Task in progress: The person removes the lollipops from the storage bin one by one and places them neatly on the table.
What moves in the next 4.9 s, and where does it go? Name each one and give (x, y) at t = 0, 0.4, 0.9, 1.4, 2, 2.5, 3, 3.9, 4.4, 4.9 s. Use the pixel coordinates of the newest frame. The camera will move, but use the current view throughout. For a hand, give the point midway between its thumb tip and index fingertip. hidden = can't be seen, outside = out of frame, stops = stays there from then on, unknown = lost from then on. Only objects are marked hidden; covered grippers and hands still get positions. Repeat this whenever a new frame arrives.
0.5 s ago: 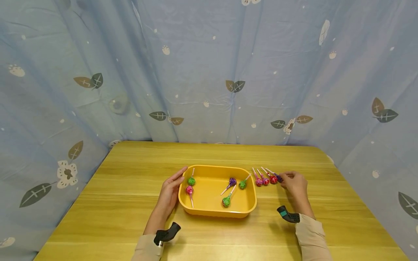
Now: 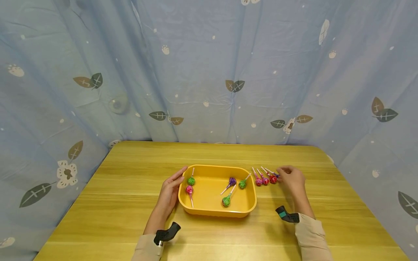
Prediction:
pink lollipop: (190, 191) (190, 191) (190, 191) (190, 191) (190, 191) (189, 192) (190, 191) (192, 188) (203, 180) (219, 177)
right hand: (277, 169) (261, 164) (223, 168) (194, 178) (187, 186) (185, 187) (185, 190) (189, 188) (201, 179) (217, 175)

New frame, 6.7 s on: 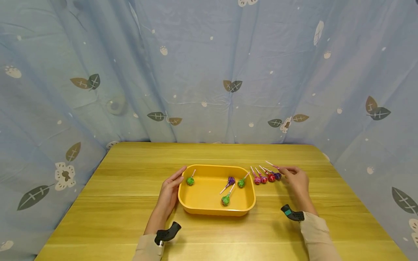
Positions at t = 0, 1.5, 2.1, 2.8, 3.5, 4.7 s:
right hand: (281, 168) (281, 174) (279, 168) (239, 160) (199, 173) (187, 184)

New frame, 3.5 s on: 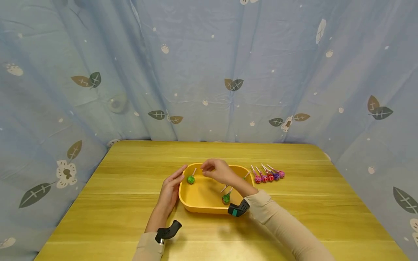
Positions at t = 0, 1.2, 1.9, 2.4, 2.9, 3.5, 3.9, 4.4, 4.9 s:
green lollipop: (191, 179) (189, 182) (191, 181) (202, 175) (219, 170) (231, 171) (238, 171) (255, 167) (274, 165)
right hand: (200, 171) (188, 183) (189, 183) (200, 175) (218, 170) (229, 170) (237, 170) (254, 165) (274, 162)

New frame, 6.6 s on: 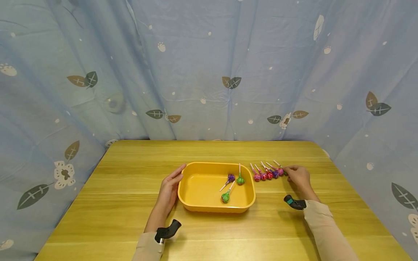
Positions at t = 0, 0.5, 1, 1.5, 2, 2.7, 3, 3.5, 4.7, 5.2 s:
green lollipop: (225, 197) (225, 197) (225, 197) (225, 197) (225, 197) (225, 196) (225, 196) (224, 191) (230, 180) (239, 173)
right hand: (284, 169) (284, 168) (287, 166) (268, 162) (241, 174) (226, 190) (223, 192) (221, 192) (227, 181) (237, 173)

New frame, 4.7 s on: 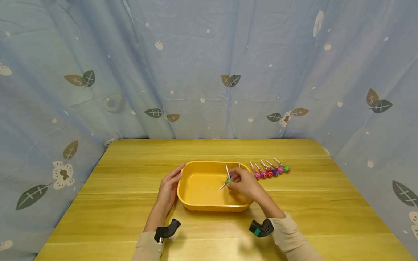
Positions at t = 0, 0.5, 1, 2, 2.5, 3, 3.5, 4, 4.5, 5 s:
green lollipop: (229, 179) (239, 172) (256, 167) (291, 164) (293, 165) (293, 167) stops
right hand: (226, 180) (237, 172) (255, 168) (289, 161) (292, 161) (291, 164) (293, 163) (294, 160) (276, 156) (251, 160)

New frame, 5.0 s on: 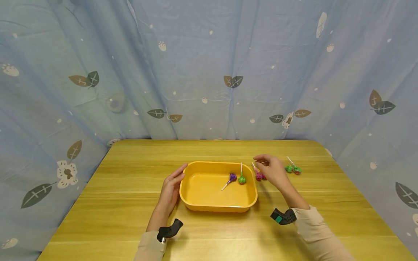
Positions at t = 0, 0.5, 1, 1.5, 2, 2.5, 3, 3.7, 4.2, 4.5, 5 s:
purple lollipop: (233, 178) (233, 178) (233, 178) (229, 183) (226, 183) (227, 182) (230, 178) (241, 170) (260, 165) (271, 165) (292, 166)
right hand: (253, 161) (236, 171) (231, 176) (229, 180) (226, 181) (223, 183) (226, 178) (238, 172) (257, 164) (268, 165) (290, 164)

